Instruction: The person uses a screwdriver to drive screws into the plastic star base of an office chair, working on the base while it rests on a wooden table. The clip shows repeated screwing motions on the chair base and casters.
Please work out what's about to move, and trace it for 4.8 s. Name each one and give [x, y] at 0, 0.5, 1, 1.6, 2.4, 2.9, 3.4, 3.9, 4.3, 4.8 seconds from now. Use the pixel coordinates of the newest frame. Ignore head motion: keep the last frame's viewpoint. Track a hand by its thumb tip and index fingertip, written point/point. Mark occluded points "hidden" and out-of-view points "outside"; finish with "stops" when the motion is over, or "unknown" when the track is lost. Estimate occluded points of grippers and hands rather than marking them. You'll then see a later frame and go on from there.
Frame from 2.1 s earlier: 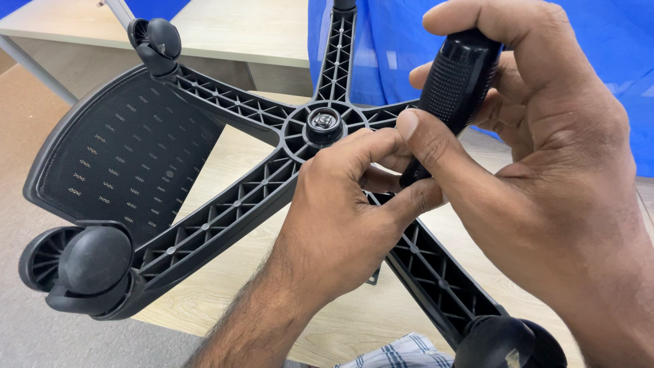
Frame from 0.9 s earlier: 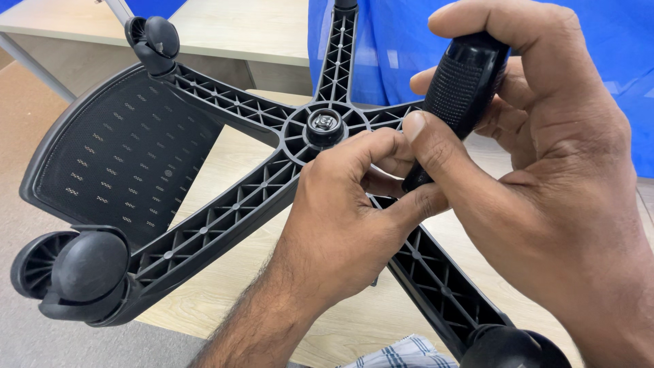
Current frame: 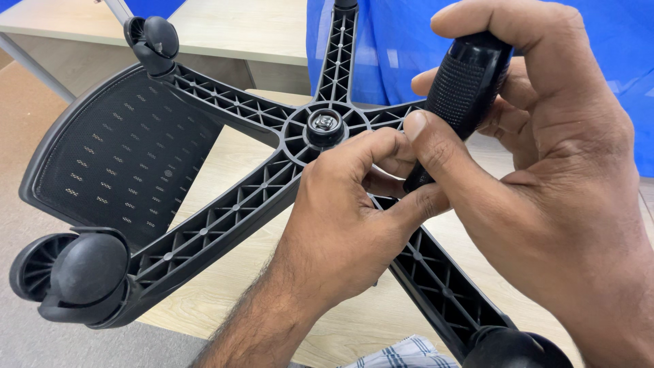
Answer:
left hand: [454, 195]/[433, 180] [454, 194]/[432, 175] [451, 197]/[429, 177] [432, 187]/[436, 157] [439, 191]/[434, 172] [445, 194]/[426, 181] [439, 185]/[449, 161] [445, 198]/[433, 170] [439, 200]/[436, 180] [453, 201]/[431, 170]
right hand: [415, 122]/[444, 37] [414, 122]/[442, 37] [406, 120]/[440, 38] [429, 123]/[439, 38] [431, 121]/[440, 43] [432, 119]/[435, 42] [438, 127]/[443, 29] [430, 126]/[440, 40] [410, 124]/[431, 26] [410, 131]/[429, 38]

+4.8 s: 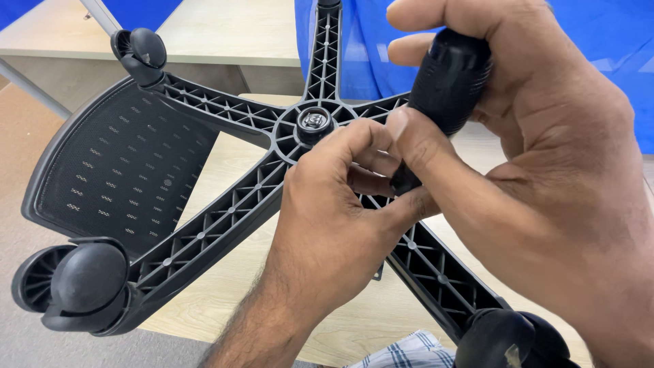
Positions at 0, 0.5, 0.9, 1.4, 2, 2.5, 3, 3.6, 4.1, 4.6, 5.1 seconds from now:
black-handled screwdriver: [439, 104] [447, 105] [439, 91] [436, 103] [426, 107] [429, 103] [438, 101] [433, 101] [412, 106] [423, 112] [426, 119]
left hand: [444, 192]/[420, 162] [449, 190]/[426, 158] [420, 180]/[423, 150] [437, 185]/[425, 152] [440, 192]/[422, 165] [418, 180]/[420, 158] [422, 184]/[429, 165] [424, 185]/[431, 159] [429, 187]/[422, 169] [431, 187]/[417, 164] [416, 195]/[413, 169]
right hand: [392, 124]/[402, 28] [384, 120]/[416, 29] [377, 128]/[401, 27] [398, 112]/[399, 39] [372, 134]/[388, 37] [381, 128]/[392, 35] [412, 121]/[401, 43] [406, 122]/[396, 37] [387, 133]/[388, 24] [379, 138]/[392, 31] [380, 136]/[402, 38]

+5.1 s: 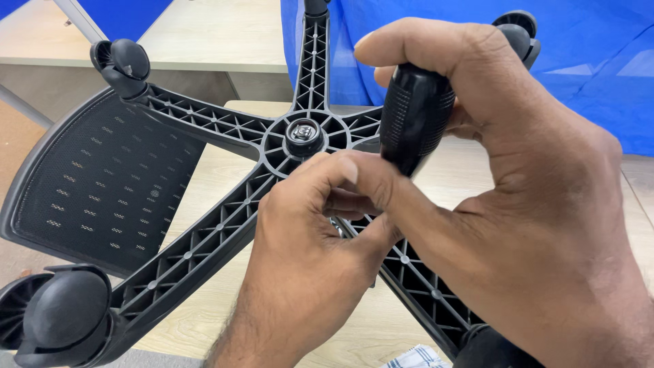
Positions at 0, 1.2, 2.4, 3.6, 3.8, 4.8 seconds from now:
black-handled screwdriver: [410, 136] [402, 132] [415, 124] [408, 130] [418, 126] [404, 108]
left hand: [403, 211]/[400, 183] [407, 203]/[388, 184] [407, 210]/[389, 193] [428, 204]/[394, 196] [422, 204]/[420, 169] [422, 183]/[416, 157]
right hand: [363, 156]/[382, 59] [364, 158]/[369, 53] [382, 154]/[389, 76] [399, 156]/[402, 112] [411, 152]/[421, 36] [397, 136]/[395, 51]

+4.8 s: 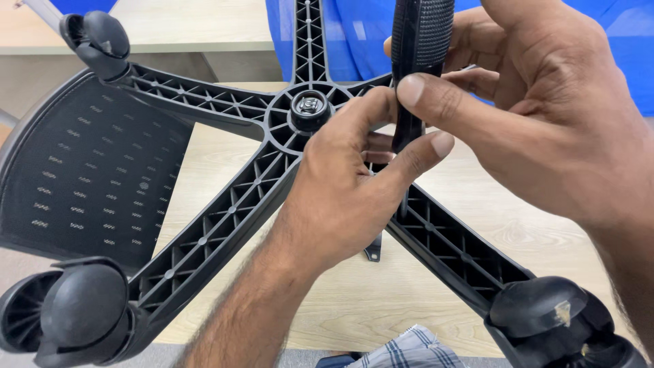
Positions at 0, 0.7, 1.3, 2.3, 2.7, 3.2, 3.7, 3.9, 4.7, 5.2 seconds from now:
black-handled screwdriver: [418, 61] [406, 141] [418, 107] [434, 65] [440, 57] [447, 59] [448, 58] [441, 52] [444, 63] [438, 70]
left hand: [439, 137]/[428, 117] [437, 157]/[413, 160] [458, 129]/[444, 108] [458, 146]/[435, 120] [442, 142]/[446, 126] [460, 139]/[456, 112] [457, 155]/[444, 127] [428, 164]/[428, 144] [453, 142]/[449, 123] [459, 154]/[440, 119]
right hand: [415, 89]/outside [406, 112]/[404, 102] [430, 82]/[415, 89] [398, 94]/outside [437, 81]/outside [437, 79]/outside [424, 74]/outside [416, 83]/outside [412, 87]/outside [400, 98]/outside

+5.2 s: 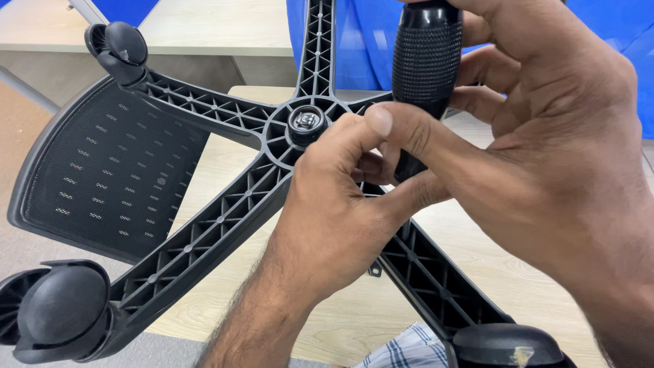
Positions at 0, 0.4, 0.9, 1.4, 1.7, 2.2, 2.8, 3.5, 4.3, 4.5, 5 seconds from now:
black-handled screwdriver: [422, 90] [419, 95] [398, 125] [402, 131] [413, 75] [408, 74] [418, 72] [418, 76] [424, 76] [425, 75] [423, 67]
left hand: [445, 175]/[429, 137] [427, 166]/[425, 138] [418, 149]/[417, 112] [424, 143]/[421, 117] [442, 151]/[428, 134] [419, 158]/[405, 140] [415, 159]/[411, 136] [408, 162]/[418, 142] [437, 159]/[421, 110] [412, 158]/[422, 137] [436, 150]/[430, 110]
right hand: [380, 117]/[401, 2] [387, 104]/[401, 59] [396, 81]/[416, 138] [388, 87]/[386, 78] [388, 82]/outside [377, 96]/outside [386, 91]/outside [388, 116]/outside [386, 96]/outside [398, 95]/outside [388, 96]/outside

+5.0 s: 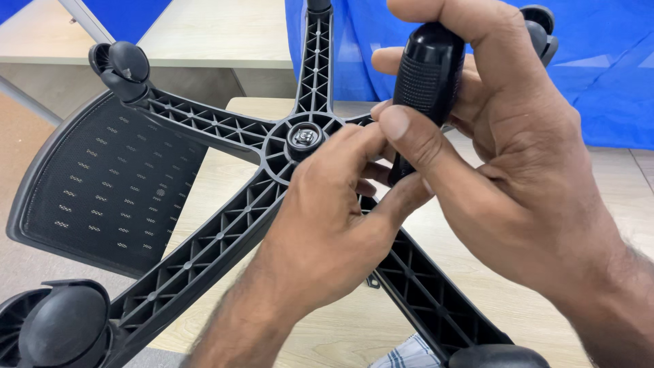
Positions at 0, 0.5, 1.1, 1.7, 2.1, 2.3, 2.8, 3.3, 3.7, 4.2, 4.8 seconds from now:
black-handled screwdriver: [421, 99] [418, 113] [413, 117] [423, 115] [414, 110] [408, 113] [400, 125] [412, 117] [413, 114] [422, 108] [403, 117]
left hand: [434, 175]/[428, 136] [432, 193]/[413, 169] [429, 189]/[414, 166] [437, 190]/[410, 157] [401, 188]/[412, 167] [417, 188]/[402, 162] [417, 191]/[405, 159] [403, 180]/[406, 162] [401, 188]/[405, 148] [404, 192]/[416, 172] [407, 183]/[409, 175]
right hand: [388, 126]/[404, 22] [382, 143]/[403, 41] [374, 153]/[393, 45] [374, 143]/[393, 37] [387, 138]/[392, 36] [377, 138]/[389, 49] [356, 154]/[382, 51] [381, 148]/[411, 38] [398, 141]/[422, 2] [397, 131]/[422, 16] [382, 154]/[400, 40]

